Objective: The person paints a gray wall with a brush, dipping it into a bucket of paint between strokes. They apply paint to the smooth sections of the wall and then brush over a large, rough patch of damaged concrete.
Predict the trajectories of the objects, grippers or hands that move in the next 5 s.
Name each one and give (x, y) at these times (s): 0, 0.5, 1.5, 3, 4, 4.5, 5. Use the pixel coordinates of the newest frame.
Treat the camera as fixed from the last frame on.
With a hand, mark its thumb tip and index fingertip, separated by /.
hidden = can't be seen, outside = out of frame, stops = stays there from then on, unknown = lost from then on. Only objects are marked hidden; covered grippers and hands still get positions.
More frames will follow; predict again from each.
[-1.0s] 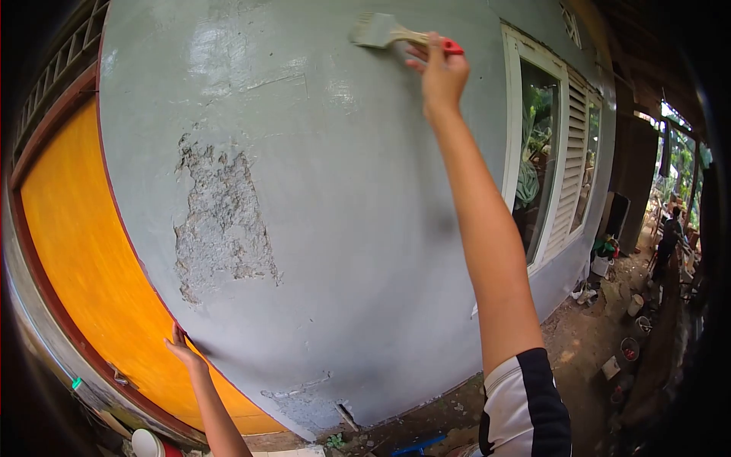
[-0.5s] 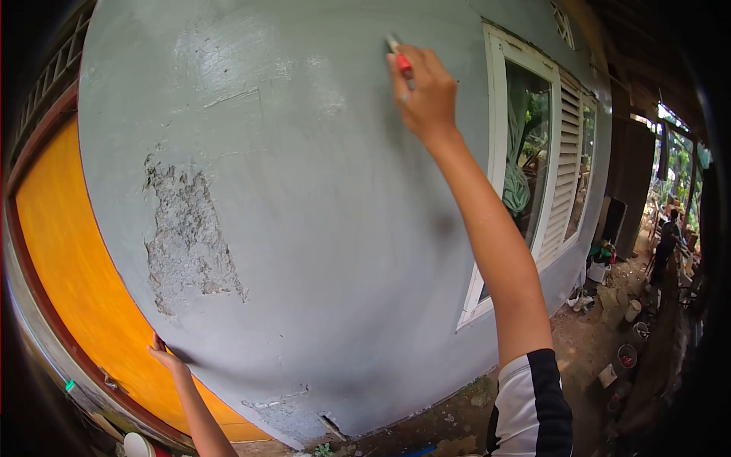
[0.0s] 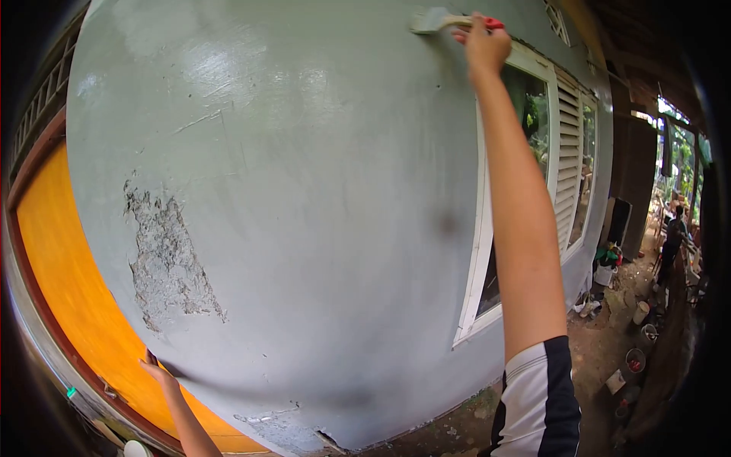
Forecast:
paintbrush with red-tipped handle: (452, 21) (184, 58) (318, 100) (395, 275) (399, 287) (422, 368) (463, 451)
left hand: (139, 359)/(146, 346) (138, 359)/(146, 345) (141, 361)/(147, 346) (143, 361)/(148, 346) (143, 361)/(148, 346) (143, 361)/(148, 346) (155, 377)/(167, 367)
right hand: (473, 13)/(468, 23) (188, 65)/(198, 61) (353, 90)/(352, 95) (396, 277)/(399, 277) (412, 288)/(410, 289) (435, 380)/(435, 376) outside

